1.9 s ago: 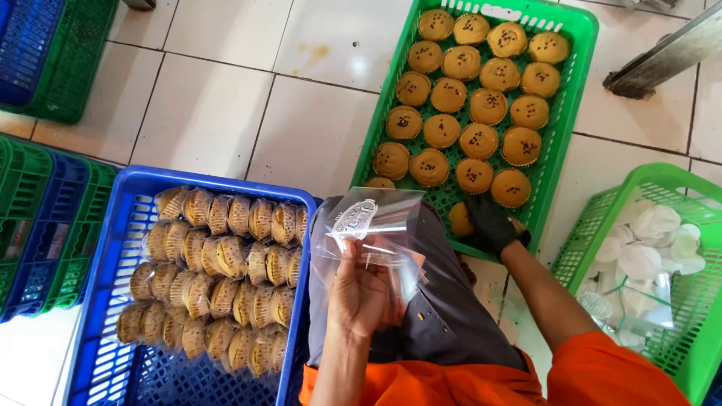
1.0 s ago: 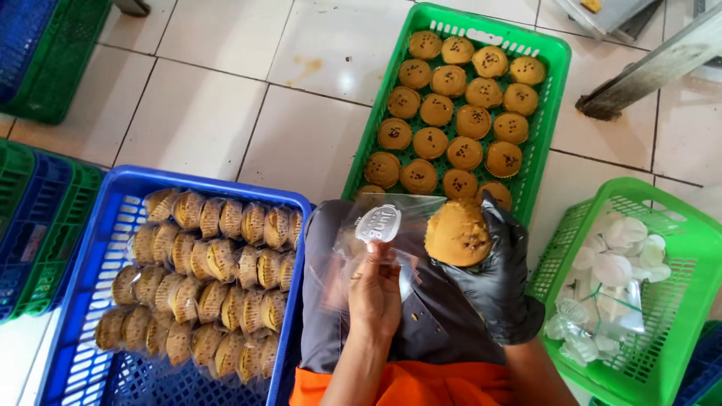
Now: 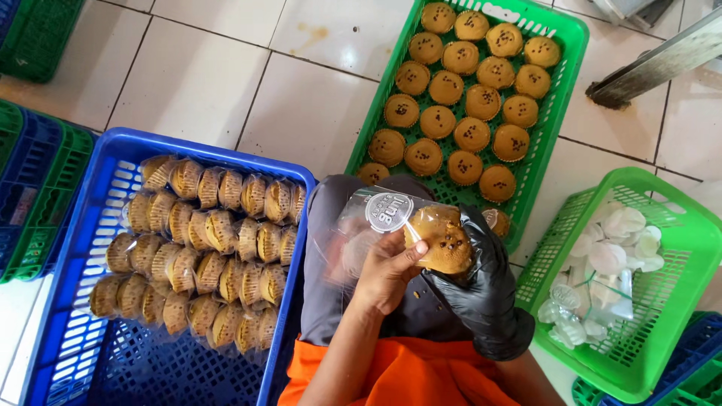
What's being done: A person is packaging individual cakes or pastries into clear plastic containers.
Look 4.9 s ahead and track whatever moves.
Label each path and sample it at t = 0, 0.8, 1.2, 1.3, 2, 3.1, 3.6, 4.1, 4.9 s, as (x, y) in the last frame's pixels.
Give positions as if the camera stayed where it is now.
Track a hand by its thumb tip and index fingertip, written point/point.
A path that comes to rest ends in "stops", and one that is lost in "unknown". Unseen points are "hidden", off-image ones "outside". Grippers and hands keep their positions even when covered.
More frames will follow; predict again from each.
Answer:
round chocolate-chip cake: (440, 239) (429, 250) (428, 264) (428, 265) (416, 263) (417, 279) (421, 265) (420, 245) (415, 239)
clear plastic bag with white logo: (390, 220) (388, 230) (390, 229) (392, 230) (396, 235) (407, 247) (419, 242) (423, 234) (413, 229)
left hand: (432, 242)/(430, 223) (432, 265)/(427, 231) (414, 267)/(415, 234) (414, 271)/(420, 238) (415, 276)/(422, 245) (419, 291)/(417, 253) (442, 292)/(435, 268) (445, 282)/(427, 238) (409, 246)/(396, 220)
right hand: (422, 255)/(464, 219) (418, 264)/(442, 221) (435, 285)/(447, 236) (434, 292)/(443, 241) (429, 285)/(444, 254) (434, 301)/(446, 263) (439, 287)/(430, 261) (438, 284)/(440, 260) (446, 266)/(479, 213)

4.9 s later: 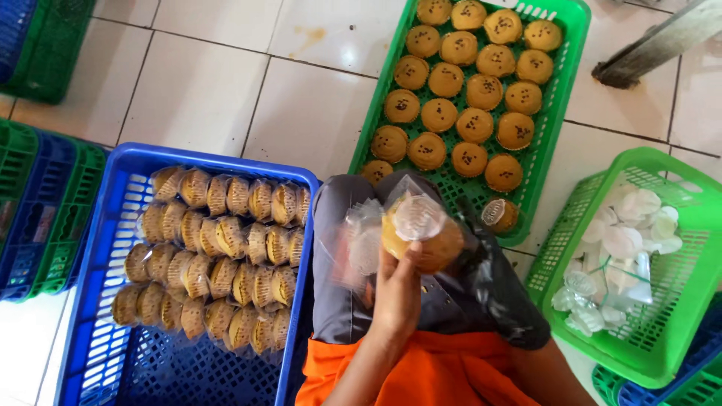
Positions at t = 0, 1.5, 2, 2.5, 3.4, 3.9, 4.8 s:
round chocolate-chip cake: (422, 236) hidden (484, 208) stops
round chocolate-chip cake: (503, 174) (503, 174) (503, 174) (504, 165) (520, 182) (441, 241) (439, 239)
clear plastic bag with white logo: (420, 227) hidden (478, 206) stops
clear plastic bag with white logo: hidden (386, 245) (423, 236) (377, 224) (368, 210) (375, 221) (390, 224)
left hand: (415, 245)/(401, 220) (357, 261)/(363, 252) (422, 266)/(423, 246) (385, 242)/(389, 237) (368, 223)/(371, 217) (389, 234)/(393, 230) (438, 251)/(432, 235)
right hand: (453, 263)/(482, 208) (464, 242)/(491, 194) (472, 239)/(472, 215) (486, 174)/(526, 153) (496, 206)/(557, 156) (442, 251)/(494, 197) (424, 259)/(462, 212)

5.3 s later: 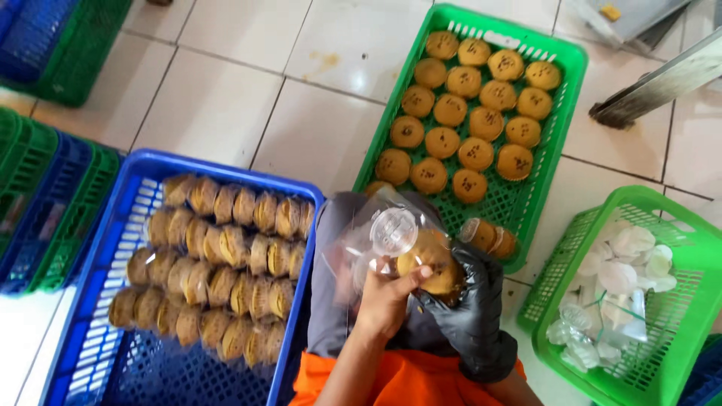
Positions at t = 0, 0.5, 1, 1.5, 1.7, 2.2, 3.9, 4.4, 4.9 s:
round chocolate-chip cake: (431, 263) (426, 287) (422, 277) (418, 259) (419, 254) (483, 226) hidden hidden hidden
round chocolate-chip cake: (469, 186) (469, 186) (469, 186) (469, 186) (469, 186) (469, 186) (469, 186) (470, 174) (499, 193)
clear plastic bag with white logo: (398, 235) (401, 247) (411, 249) (420, 249) (419, 247) (484, 220) hidden hidden hidden
clear plastic bag with white logo: hidden hidden hidden (372, 266) (372, 266) (372, 266) (406, 250) (359, 244) (375, 213)
left hand: (429, 269)/(424, 242) (425, 284)/(419, 255) (435, 283)/(433, 252) (448, 281)/(437, 272) (445, 277)/(441, 271) (466, 307)/(447, 269) (405, 266)/(410, 266) (360, 269)/(365, 275) (374, 233)/(374, 231)
right hand: (418, 282)/(458, 248) (434, 309)/(430, 261) (444, 296)/(447, 267) (449, 287)/(455, 274) (440, 283)/(462, 247) (493, 229)/(506, 189) (478, 211)/(459, 206) (447, 186)/(496, 164) (484, 215)/(533, 167)

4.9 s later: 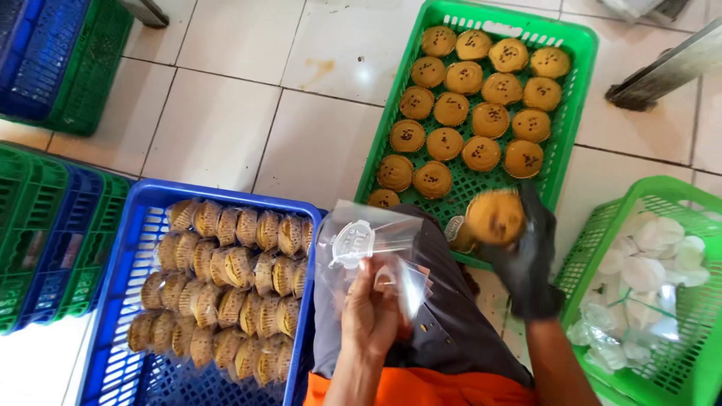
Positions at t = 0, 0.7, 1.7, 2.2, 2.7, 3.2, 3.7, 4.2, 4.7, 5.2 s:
round chocolate-chip cake: (495, 218) (434, 289) (423, 328) (399, 320) (398, 312) (400, 293) (422, 269) (501, 210) (441, 222) (443, 223)
clear plastic bag with white logo: (367, 245) (379, 268) (374, 295) (364, 293) (379, 291) (398, 286) (426, 263) (500, 205) (439, 219) (440, 221)
left hand: (368, 264)/(368, 261) (404, 294)/(401, 287) (420, 336)/(419, 306) (400, 327)/(396, 298) (415, 332)/(402, 317) (431, 320)/(417, 320) (453, 295)/(438, 287) (399, 291)/(391, 276) (359, 308)/(328, 292) (333, 304)/(327, 299)
right hand: (483, 238)/(530, 189) (429, 309)/(454, 245) (399, 366)/(406, 292) (410, 334)/(411, 314) (403, 317)/(414, 292) (409, 313)/(428, 278) (439, 283)/(459, 247) (488, 218)/(514, 186) (437, 227)/(447, 206) (453, 226)/(449, 224)

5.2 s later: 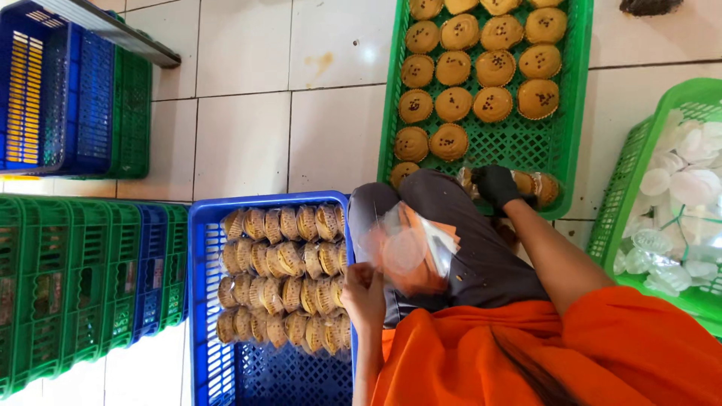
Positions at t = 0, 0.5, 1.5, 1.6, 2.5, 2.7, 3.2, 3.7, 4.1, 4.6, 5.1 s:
round chocolate-chip cake: (448, 142) (448, 142) (450, 139) (448, 139) (477, 179) (456, 205) (444, 231) (449, 227) (447, 222) (443, 239) (437, 238)
clear plastic bag with white logo: (402, 250) (399, 239) (340, 265) (336, 271) (386, 212) (392, 213) (395, 219) (401, 216) (413, 208) (407, 218) (410, 217)
left hand: (376, 270)/(370, 267) (363, 258)/(368, 250) (350, 271)/(355, 286) (348, 280)/(352, 274) (391, 223)/(392, 221) (397, 227)/(397, 224) (413, 237)/(412, 227) (434, 243)/(433, 225) (447, 239)/(444, 230) (432, 249)/(430, 231) (437, 253)/(436, 237)
right hand: (480, 180)/(476, 180) (468, 178)/(475, 149) (439, 159)/(471, 115) (440, 163)/(469, 115) (470, 193)/(503, 131) (452, 217)/(477, 159) (436, 237)/(450, 182) (431, 247)/(443, 191) (431, 244)/(449, 200) (442, 254)/(427, 225) (448, 251)/(436, 225)

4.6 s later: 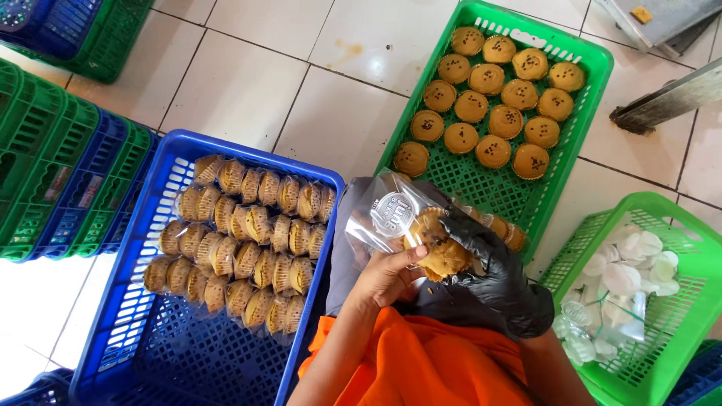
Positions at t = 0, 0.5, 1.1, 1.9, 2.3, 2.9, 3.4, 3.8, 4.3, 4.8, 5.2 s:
round chocolate-chip cake: (439, 245) (433, 242) (425, 255) (419, 253) (414, 262) (415, 248) (408, 221) (471, 183) (436, 194) hidden hidden
clear plastic bag with white logo: (398, 219) (400, 219) (392, 236) (401, 234) (413, 241) (416, 237) (410, 216) (471, 176) (434, 192) hidden hidden
left hand: (430, 249)/(428, 234) (435, 254)/(432, 241) (431, 283)/(431, 255) (425, 279)/(422, 244) (421, 276)/(422, 248) (427, 249)/(423, 250) (419, 223)/(417, 223) (422, 242)/(392, 206) (332, 247)/(310, 238) (316, 253)/(307, 247) (359, 265)/(336, 255)
right hand: (445, 254)/(442, 222) (451, 253)/(450, 226) (448, 261)/(460, 241) (440, 262)/(451, 234) (437, 246)/(451, 221) (466, 242)/(477, 226) (448, 201)/(466, 189) (465, 179)/(482, 169) (430, 193)/(443, 189) (462, 205)/(470, 192) (447, 209)/(450, 194)

